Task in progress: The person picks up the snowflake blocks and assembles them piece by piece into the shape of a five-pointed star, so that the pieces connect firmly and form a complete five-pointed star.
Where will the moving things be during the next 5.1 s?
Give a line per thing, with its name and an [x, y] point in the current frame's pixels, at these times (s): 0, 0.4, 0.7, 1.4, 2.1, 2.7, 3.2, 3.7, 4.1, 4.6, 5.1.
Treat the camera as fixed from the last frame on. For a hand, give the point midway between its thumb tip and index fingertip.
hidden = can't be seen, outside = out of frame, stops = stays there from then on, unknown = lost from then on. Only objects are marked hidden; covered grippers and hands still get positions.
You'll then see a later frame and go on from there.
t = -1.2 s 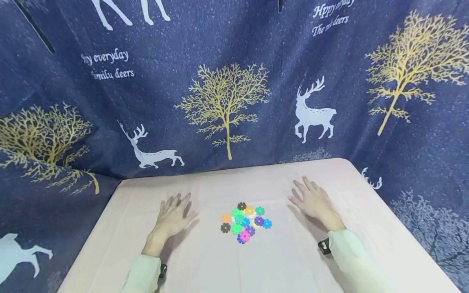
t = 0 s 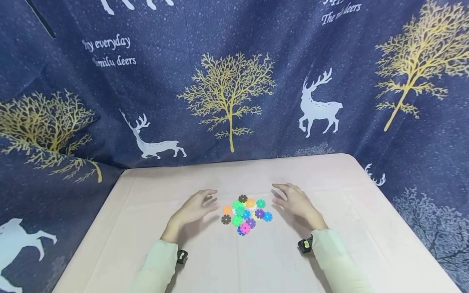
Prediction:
orange snowflake block: [227, 210] [227, 210] [227, 210] [228, 209] [227, 207] [226, 208] [232, 206] [240, 202] [242, 199] stops
purple snowflake block: [259, 213] [259, 213] [259, 213] [259, 213] [260, 213] [261, 213] [254, 206] [249, 201] [250, 196] stops
left hand: [216, 198] [223, 200] [227, 203] [227, 210] [225, 210] [226, 211] [233, 208] [238, 203] [238, 200] stops
right hand: [273, 192] [266, 199] [262, 205] [258, 214] [260, 216] [260, 213] [254, 207] [250, 202] [249, 197] stops

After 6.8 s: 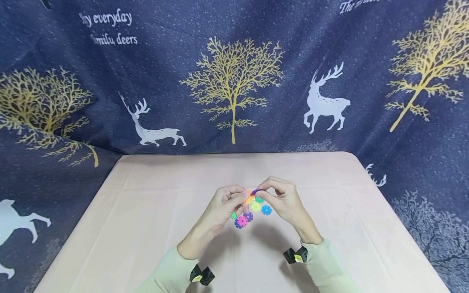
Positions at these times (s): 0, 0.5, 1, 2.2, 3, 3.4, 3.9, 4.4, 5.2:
purple snowflake block: [256, 191] [256, 190] [252, 190] [251, 191] [250, 189] [248, 187] [248, 188] [250, 190] [252, 191]
blue snowflake block: [266, 209] [266, 209] [266, 209] [266, 209] [266, 208] [267, 207] [269, 198] [265, 194] [257, 197]
right hand: [257, 194] [256, 193] [256, 190] [264, 198] [264, 211] [265, 211] [268, 202] [265, 195] [257, 200]

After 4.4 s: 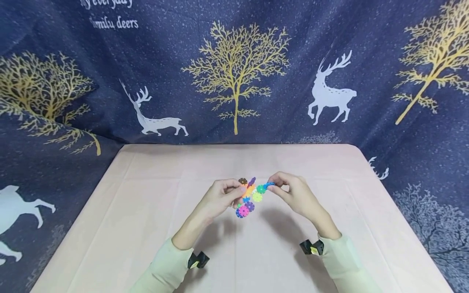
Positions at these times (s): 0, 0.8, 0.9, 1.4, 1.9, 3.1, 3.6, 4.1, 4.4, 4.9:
orange snowflake block: [248, 190] [249, 191] [248, 191] [249, 191] [252, 193] [256, 191] [254, 169] [260, 158] [263, 158] [266, 162]
purple snowflake block: [252, 181] [254, 183] [253, 184] [254, 185] [257, 186] [260, 183] [260, 164] [267, 155] [270, 155] [273, 159]
blue snowflake block: [268, 186] [260, 189] [259, 189] [258, 191] [261, 193] [265, 189] [264, 169] [268, 159] [270, 158] [273, 162]
left hand: [245, 192] [247, 194] [246, 194] [247, 194] [252, 198] [254, 196] [255, 209] [245, 211] [239, 206] [227, 198]
right hand: [267, 187] [260, 192] [259, 192] [258, 194] [261, 196] [266, 192] [265, 170] [269, 160] [272, 161] [275, 165]

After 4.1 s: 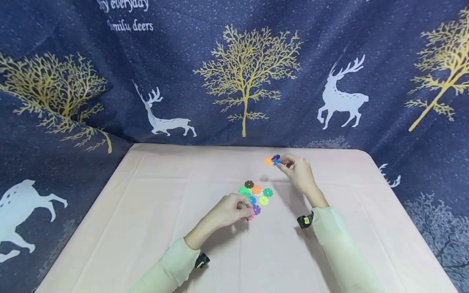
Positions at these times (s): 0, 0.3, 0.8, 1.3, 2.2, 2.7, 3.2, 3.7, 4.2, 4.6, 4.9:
orange snowflake block: [268, 160] [271, 160] [275, 165] stops
blue snowflake block: [276, 162] [278, 161] [281, 165] [282, 169] stops
brown snowflake block: hidden hidden [232, 201] [231, 201] [238, 201] [243, 200] [246, 198] [248, 195] [252, 198] [254, 201] [255, 205]
left hand: [252, 213] [246, 209] [233, 200] [229, 204] [238, 203] [244, 205] [247, 202] [249, 198] [252, 202] [255, 205] [257, 209]
right hand: [277, 163] [280, 164] [283, 168] [282, 172] [275, 173] [266, 192] [268, 196] [264, 192] [264, 198] [263, 202] [266, 207]

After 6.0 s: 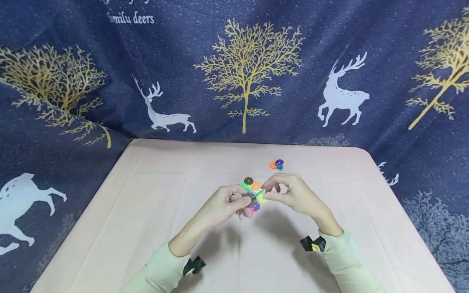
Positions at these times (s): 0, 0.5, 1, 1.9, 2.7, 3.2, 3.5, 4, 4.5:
yellow snowflake block: [262, 199] [262, 199] [262, 197] [262, 197] [269, 189] [267, 193] [264, 195] stops

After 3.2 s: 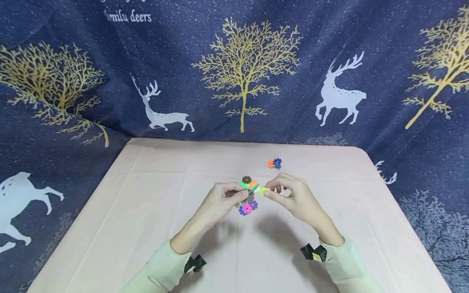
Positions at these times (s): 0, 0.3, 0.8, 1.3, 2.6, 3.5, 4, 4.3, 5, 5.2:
brown snowflake block: [249, 195] [250, 194] [250, 194] [251, 196] [257, 185] [268, 166] [274, 169] [276, 173] stops
teal green snowflake block: [254, 189] [253, 187] [254, 187] [256, 190] [263, 178] [275, 161] [279, 166] stops
yellow snowflake block: [265, 191] [261, 193] [259, 194] [258, 195] [266, 184] [275, 165] [281, 169] [282, 172] stops
left hand: [248, 196] [248, 194] [249, 195] [252, 198] [252, 195] [241, 191] [238, 200] stops
right hand: [265, 194] [263, 196] [261, 197] [261, 199] [266, 188] [276, 166] [280, 169] [282, 173] stops

